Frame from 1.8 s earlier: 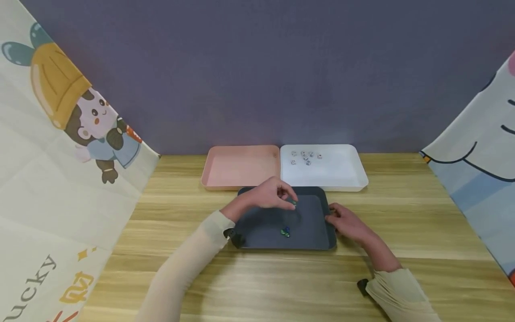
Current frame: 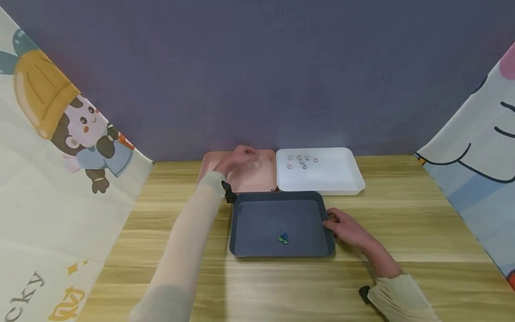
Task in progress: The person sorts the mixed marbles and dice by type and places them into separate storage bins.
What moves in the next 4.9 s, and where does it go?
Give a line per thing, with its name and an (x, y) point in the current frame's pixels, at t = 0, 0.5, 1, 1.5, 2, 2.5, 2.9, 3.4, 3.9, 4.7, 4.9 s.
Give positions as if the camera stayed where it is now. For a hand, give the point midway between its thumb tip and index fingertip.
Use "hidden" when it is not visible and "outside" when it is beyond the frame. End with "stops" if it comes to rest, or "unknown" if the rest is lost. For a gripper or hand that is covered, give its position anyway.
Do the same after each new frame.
green glass marble: (257, 162) (268, 167) stops
blue glass marble: (285, 235) (285, 235) (285, 235) (285, 235) (285, 235) (287, 233) (288, 231) (283, 205) (265, 195) (257, 175) (258, 172)
left hand: (261, 156) (259, 157) (273, 158) (298, 212) (290, 233) (288, 241) (293, 234) (287, 208) (270, 194) (261, 173) (260, 169)

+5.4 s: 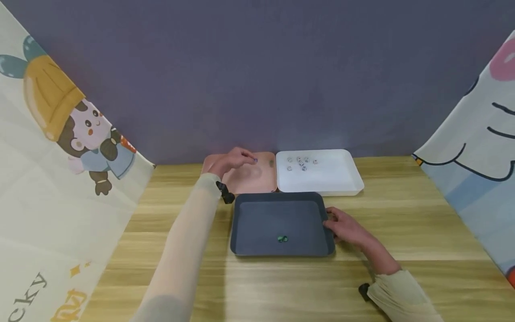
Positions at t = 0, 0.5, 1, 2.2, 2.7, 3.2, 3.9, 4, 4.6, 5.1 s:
blue glass marble: (255, 160) (270, 160) stops
green glass marble: (285, 239) (285, 239) (285, 239) (291, 233) (295, 220) (290, 195) (267, 171) (266, 168) (265, 160) (269, 156)
left hand: (258, 159) (258, 155) (274, 170) (294, 238) (299, 224) (294, 197) (266, 166) (264, 164) (262, 157) (266, 158)

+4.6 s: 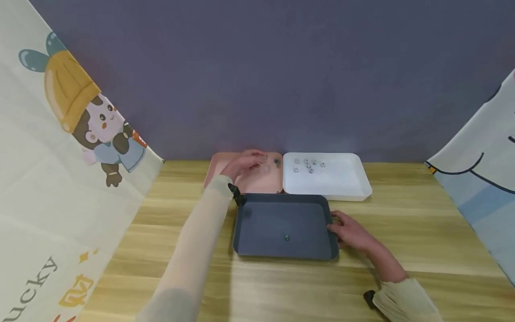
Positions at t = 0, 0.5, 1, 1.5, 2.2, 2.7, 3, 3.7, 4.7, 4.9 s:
green glass marble: (266, 158) (270, 159) (279, 189) stops
green glass marble: (286, 237) (286, 237) (286, 237) (286, 237) (286, 237) (288, 237) (291, 236) (285, 195) (262, 158) (261, 153)
left hand: (269, 157) (272, 159) (273, 159) (290, 177) (290, 238) (290, 242) (293, 242) (288, 198) (265, 159) (264, 152)

